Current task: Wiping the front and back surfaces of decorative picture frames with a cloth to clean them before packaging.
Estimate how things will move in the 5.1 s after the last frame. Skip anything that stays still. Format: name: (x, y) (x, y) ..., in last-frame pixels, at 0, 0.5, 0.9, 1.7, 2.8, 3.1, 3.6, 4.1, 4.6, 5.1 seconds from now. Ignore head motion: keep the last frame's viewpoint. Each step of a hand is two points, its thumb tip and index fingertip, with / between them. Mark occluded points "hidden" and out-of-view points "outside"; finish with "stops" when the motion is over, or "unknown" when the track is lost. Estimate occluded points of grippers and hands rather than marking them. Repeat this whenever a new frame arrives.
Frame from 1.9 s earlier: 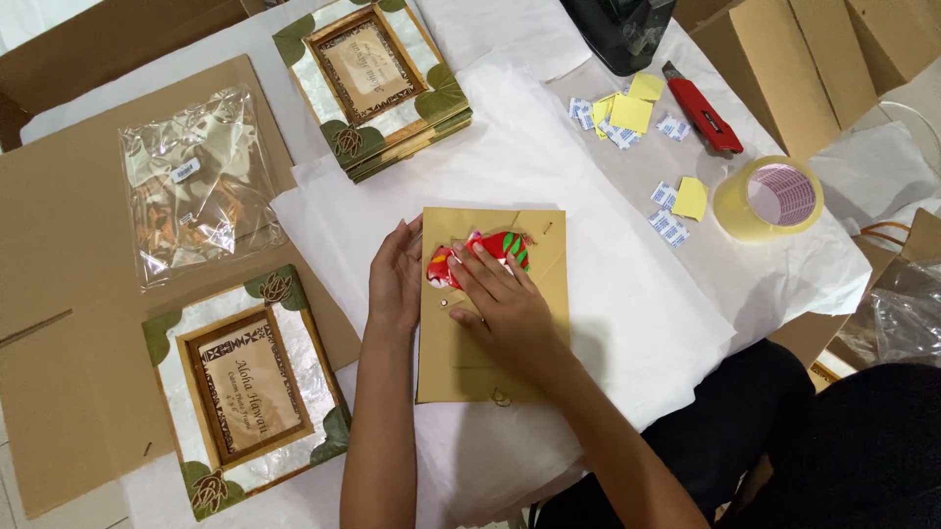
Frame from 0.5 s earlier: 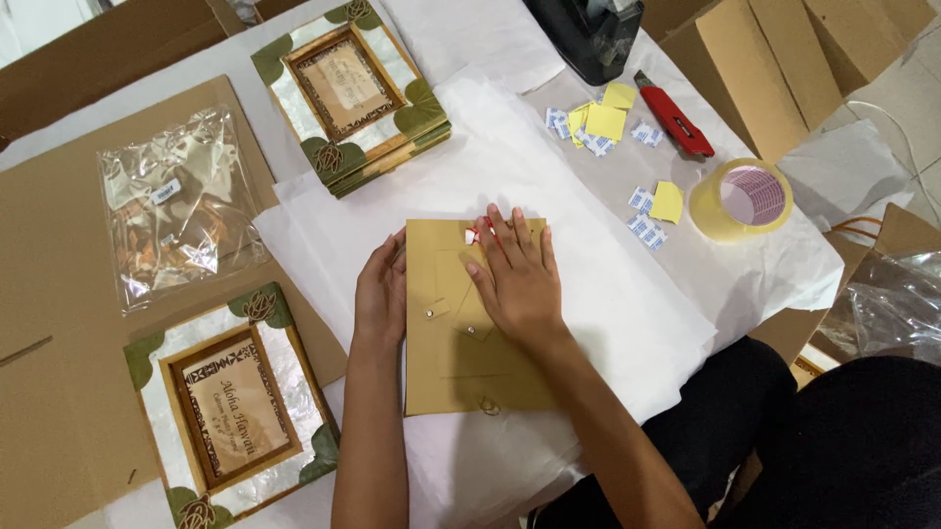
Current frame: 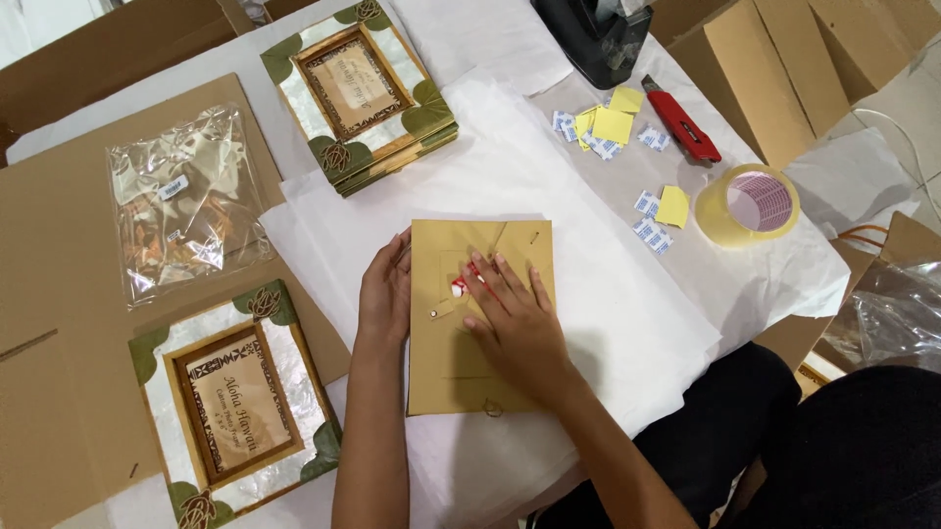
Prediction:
red patterned cloth: (473, 282) (472, 295) (493, 237) (491, 279) (548, 323) (521, 270) (517, 298) (537, 278) (515, 331) (506, 375)
right hand: (462, 319)/(459, 269) (461, 327)/(456, 279) (474, 273)/(482, 228) (482, 314)/(489, 267) (530, 310)/(518, 292) (518, 261)/(511, 259) (530, 333)/(516, 308) (541, 289)/(539, 284) (518, 351)/(516, 351) (514, 376)/(505, 374)

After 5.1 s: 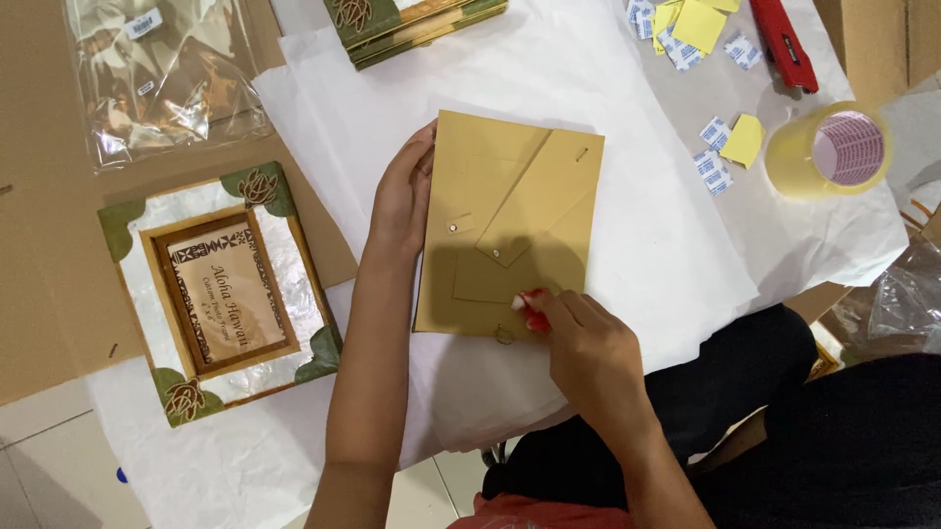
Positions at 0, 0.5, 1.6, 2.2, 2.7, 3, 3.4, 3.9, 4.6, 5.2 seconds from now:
red patterned cloth: (531, 307) (454, 289) (526, 304) (439, 263) (435, 293) (437, 260) (432, 300) (438, 260) (468, 227) (469, 279)
right hand: (540, 309)/(530, 306) (461, 300)/(454, 301) (542, 313)/(523, 310) (444, 267)/(438, 264) (452, 310)/(438, 302) (447, 273)/(439, 270) (449, 319)/(434, 311) (440, 269)/(442, 271) (486, 247)/(470, 231) (488, 303)/(469, 290)

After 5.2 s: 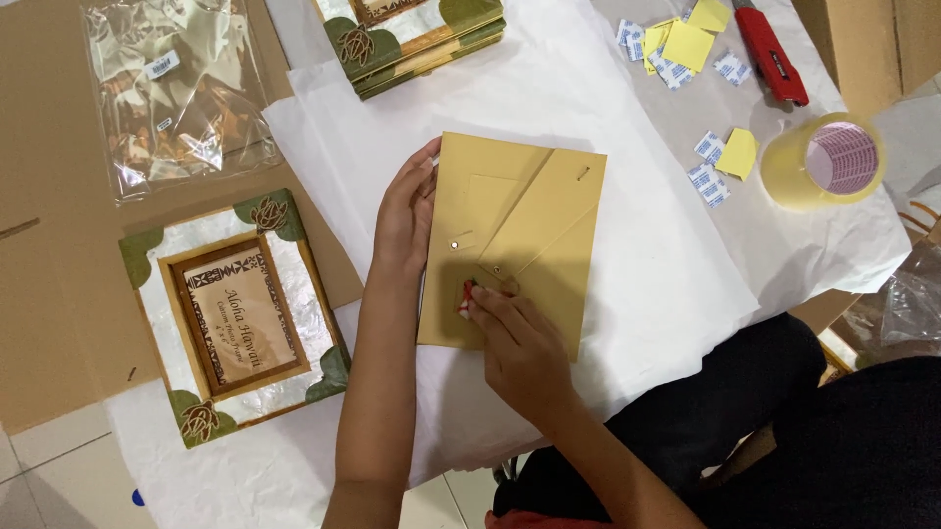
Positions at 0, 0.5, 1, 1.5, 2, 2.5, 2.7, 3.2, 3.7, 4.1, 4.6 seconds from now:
red patterned cloth: (469, 297) (487, 227) (560, 213) (516, 183) (468, 183) (472, 126) (549, 109) (584, 153) (648, 214) (633, 220) (562, 216)
left hand: (426, 167)/(438, 145) (430, 170)/(439, 144) (429, 171)/(438, 143) (430, 170)/(439, 144) (423, 165)/(437, 144) (445, 183)/(433, 144) (449, 184)/(436, 142) (451, 180)/(438, 140) stops
right hand: (488, 319)/(470, 307) (499, 259)/(478, 236) (570, 240)/(551, 221) (511, 208)/(489, 186) (438, 226)/(428, 184) (485, 154)/(470, 125) (568, 107)/(546, 87) (613, 181)/(583, 147) (685, 219)/(654, 199) (656, 232)/(635, 203) (582, 234)/(576, 226)

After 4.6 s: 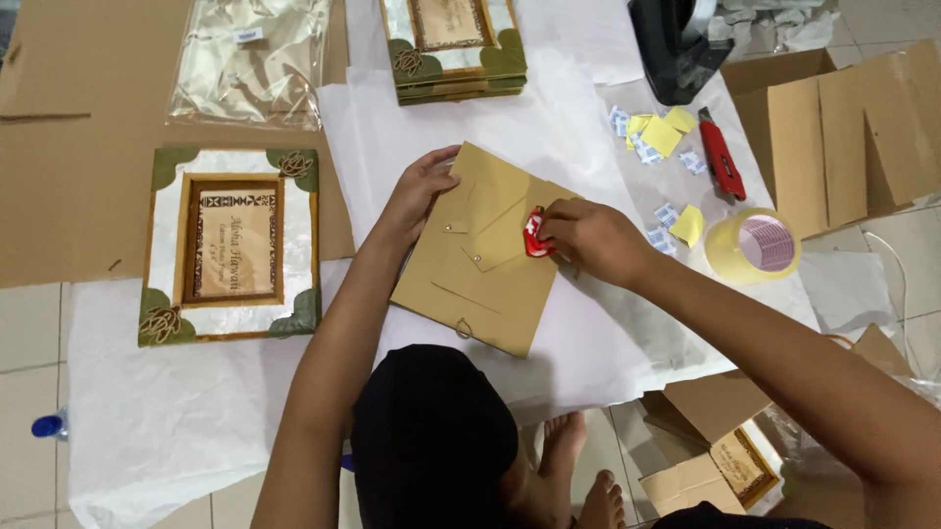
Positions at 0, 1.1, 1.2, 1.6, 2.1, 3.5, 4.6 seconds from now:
red patterned cloth: (538, 231) (554, 228) (557, 233) (555, 251) (546, 231) (558, 303) (545, 305)
green-cornered picture frame with tan back: (488, 247) (500, 244) (504, 245) (510, 245) (511, 242) stops
right hand: (551, 249)/(547, 241) (560, 250)/(550, 232) (565, 246)/(562, 231) (555, 256)/(560, 253) (550, 248)/(544, 246) (572, 331)/(561, 335) (548, 321)/(552, 333)

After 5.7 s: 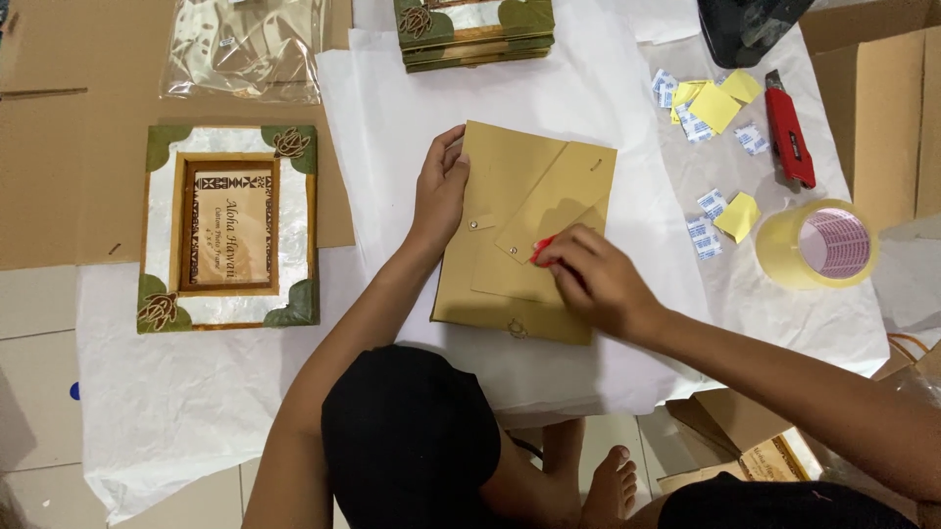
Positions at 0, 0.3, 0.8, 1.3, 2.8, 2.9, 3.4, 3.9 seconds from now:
red patterned cloth: (544, 251) (539, 252) (555, 251) (573, 306) (588, 290) stops
green-cornered picture frame with tan back: (525, 231) (525, 231) (524, 233) (526, 229) (216, 205) (220, 207) (223, 210) (215, 216)
left hand: (463, 163)/(467, 130) (462, 163)/(467, 130) (460, 161)/(464, 129) (468, 155)/(466, 125) (305, 166)/(298, 100) (307, 163)/(306, 109) (314, 154)/(299, 108) (306, 158)/(295, 114)
right hand: (555, 264)/(541, 261) (550, 261)/(537, 261) (564, 266)/(551, 261) (569, 328)/(572, 326) (595, 286)/(597, 300) stops

